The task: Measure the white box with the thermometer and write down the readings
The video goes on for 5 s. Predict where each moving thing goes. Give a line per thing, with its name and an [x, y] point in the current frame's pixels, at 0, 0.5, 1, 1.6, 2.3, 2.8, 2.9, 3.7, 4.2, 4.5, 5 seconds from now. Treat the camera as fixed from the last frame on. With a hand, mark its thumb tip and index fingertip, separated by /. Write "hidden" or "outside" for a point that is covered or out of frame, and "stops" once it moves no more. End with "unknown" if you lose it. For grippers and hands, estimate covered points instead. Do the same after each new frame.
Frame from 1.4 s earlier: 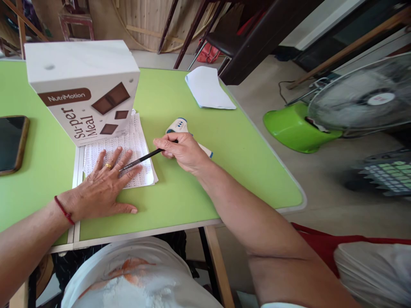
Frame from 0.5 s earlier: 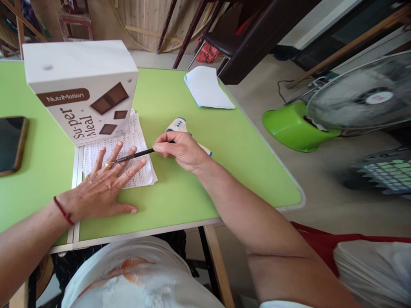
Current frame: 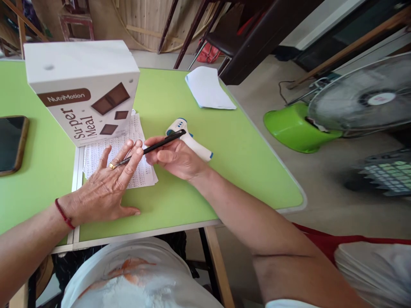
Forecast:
black pen: [153, 147] [158, 151] [163, 144] [148, 156] [155, 150] [154, 152] [154, 153] [153, 153] [153, 153] [157, 150] [163, 149]
left hand: [133, 209]/[141, 149] [134, 207]/[148, 153] [135, 206]/[145, 155] [136, 217]/[154, 171] [140, 214]/[150, 166] [142, 211]/[152, 159] [140, 209]/[151, 159] [138, 207]/[146, 160] stops
right hand: [155, 156]/[147, 146] [152, 152]/[146, 152] [156, 146]/[152, 144] [150, 154]/[144, 156] [150, 150]/[147, 149] [152, 150]/[149, 152] [152, 151]/[149, 153] [152, 151]/[149, 154] [151, 151]/[148, 154] [154, 147]/[149, 149] [156, 147]/[156, 149]

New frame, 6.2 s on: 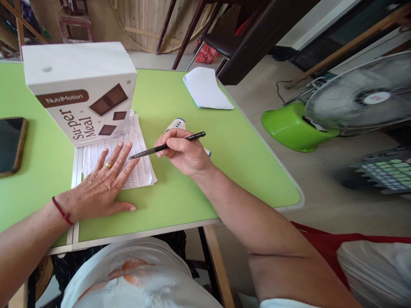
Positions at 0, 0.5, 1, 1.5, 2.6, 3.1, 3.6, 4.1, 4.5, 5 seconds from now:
black pen: [168, 145] [159, 151] [156, 152] [154, 152] [142, 155] [144, 158] [143, 160] [144, 156] [143, 155] [148, 154]
right hand: [164, 142]/[164, 145] [154, 150]/[154, 151] [152, 151]/[151, 152] [152, 152]/[152, 150] [143, 160]/[137, 156] [144, 163]/[136, 159] [142, 163]/[136, 161] [142, 160]/[136, 157] [143, 160]/[138, 156] [149, 152]/[145, 152]

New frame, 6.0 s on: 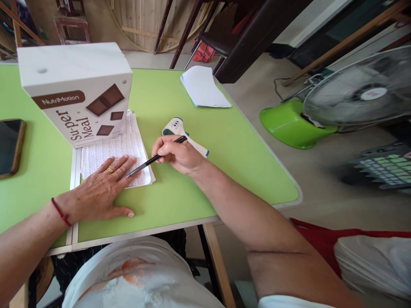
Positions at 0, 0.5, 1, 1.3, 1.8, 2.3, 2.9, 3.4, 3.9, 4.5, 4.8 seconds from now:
white NutriMotion Super Meal box: [80, 95] [80, 95] [80, 95] [80, 95] [80, 95] [80, 95] [80, 95] [88, 107] [95, 116] [116, 139] [116, 139]
white and blue infrared thermometer: [186, 139] [186, 139] [186, 139] [186, 139] [186, 139] [186, 139] [186, 139] [186, 139] [177, 126] [126, 242] [126, 221]
black pen: [157, 157] [175, 133] [180, 167] [177, 164] [181, 178] [176, 178] [180, 181] [153, 177] stops
right hand: [157, 153]/[155, 156] [162, 130]/[173, 133] [155, 164]/[160, 162] [155, 170]/[155, 170] [157, 173]/[163, 178] [154, 174]/[160, 178] [157, 167]/[158, 169] [160, 155]/[146, 147] [169, 136]/[175, 128] [135, 212]/[125, 200] [128, 207]/[131, 209]

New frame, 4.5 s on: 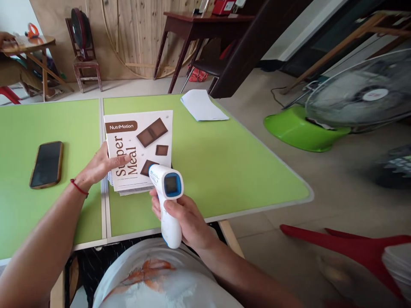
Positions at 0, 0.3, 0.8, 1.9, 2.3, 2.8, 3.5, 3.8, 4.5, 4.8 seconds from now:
white NutriMotion Super Meal box: [139, 151] [139, 151] [139, 150] [138, 148] [115, 123] stops
white and blue infrared thermometer: [169, 204] [163, 198] [161, 198] [167, 197] [191, 148] [192, 153] stops
black pen: [173, 177] [173, 177] [173, 177] [173, 177] [173, 177] [173, 177] [189, 175] [198, 176] [203, 176] [201, 178]
left hand: [133, 159]/[135, 149] [133, 160]/[133, 147] [134, 160]/[135, 146] [131, 158]/[130, 142] [114, 144]/[103, 123] [149, 173]/[150, 158] [152, 189]/[152, 173] [156, 190]/[159, 177] [157, 188]/[157, 182] [146, 197]/[160, 190]
right hand: [163, 202]/[151, 198] [156, 201]/[156, 207] [153, 200]/[154, 208] [160, 200]/[159, 205] [186, 156]/[188, 145] [173, 178]/[171, 166] [183, 170]/[168, 168] [172, 182]/[174, 181] [173, 181]/[178, 182] [172, 179]/[179, 183]

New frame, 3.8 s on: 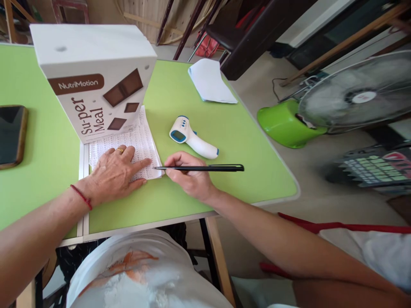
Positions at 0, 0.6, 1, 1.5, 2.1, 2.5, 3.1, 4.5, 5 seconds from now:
black pen: [198, 168] [202, 169] [200, 172] [197, 174] [199, 173] [197, 173] [201, 172] [211, 180] [169, 172]
left hand: [144, 178]/[148, 163] [144, 177]/[145, 168] [131, 186]/[147, 178] [132, 186]/[146, 180] [131, 185]/[147, 178] [131, 185]/[147, 178] [131, 185]/[149, 177] [130, 185]/[151, 176] [94, 106]/[59, 65]
right hand: [163, 171]/[166, 170] [164, 169]/[170, 171] [163, 168]/[170, 173] [162, 170]/[168, 174] [163, 169]/[170, 174] [164, 169]/[170, 174] [165, 169]/[172, 174] [176, 161]/[176, 162] [172, 153]/[157, 152]

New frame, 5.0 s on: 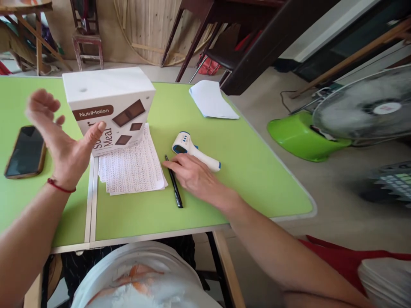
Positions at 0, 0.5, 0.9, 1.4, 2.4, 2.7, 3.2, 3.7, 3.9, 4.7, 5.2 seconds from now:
white NutriMotion Super Meal box: [112, 110] [110, 115] [131, 147] [135, 146] [134, 146] [134, 145] [114, 111] [118, 117] stops
white and blue infrared thermometer: [194, 151] [196, 143] [197, 222] [146, 215] [146, 211] [145, 211] [194, 159] [198, 163] stops
black pen: [174, 182] [174, 182] [174, 182] [174, 182] [174, 182] [174, 182] [174, 182] [174, 182] [180, 177] [207, 185] [201, 191]
left hand: [108, 127]/[84, 99] [107, 130]/[100, 108] [119, 158]/[128, 136] [121, 161]/[130, 139] [118, 162]/[131, 127] [118, 159]/[129, 128] [110, 141]/[95, 108] unknown
right hand: [176, 165]/[162, 164] [192, 155]/[196, 145] [207, 259]/[176, 216] [151, 224]/[143, 216] [147, 220]/[138, 217] [148, 222]/[140, 222] [190, 166]/[193, 152] [171, 182]/[170, 171] [183, 181]/[170, 169] [173, 185]/[175, 185] [169, 185]/[170, 191]

